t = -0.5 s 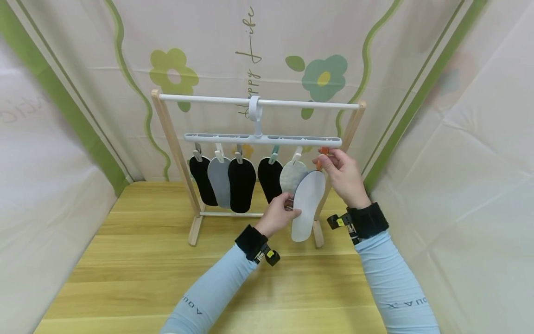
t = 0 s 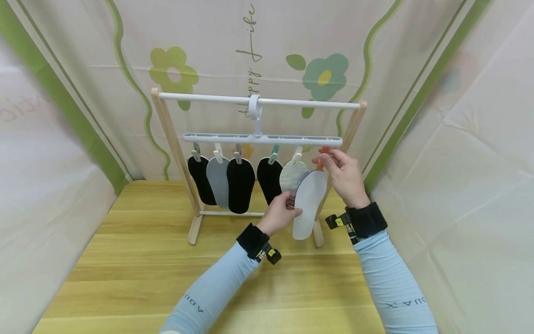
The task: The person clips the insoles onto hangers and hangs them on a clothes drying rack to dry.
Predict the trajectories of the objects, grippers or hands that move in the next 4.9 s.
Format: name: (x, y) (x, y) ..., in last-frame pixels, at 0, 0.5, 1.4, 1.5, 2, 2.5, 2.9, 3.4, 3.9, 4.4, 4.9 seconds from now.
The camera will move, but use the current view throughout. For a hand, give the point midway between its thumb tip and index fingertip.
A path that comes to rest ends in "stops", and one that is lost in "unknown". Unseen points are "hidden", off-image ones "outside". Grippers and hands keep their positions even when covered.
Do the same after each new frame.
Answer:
left hand: (302, 207) (304, 206) (305, 206) (305, 206) (306, 204) (308, 202) (309, 201) (310, 200) stops

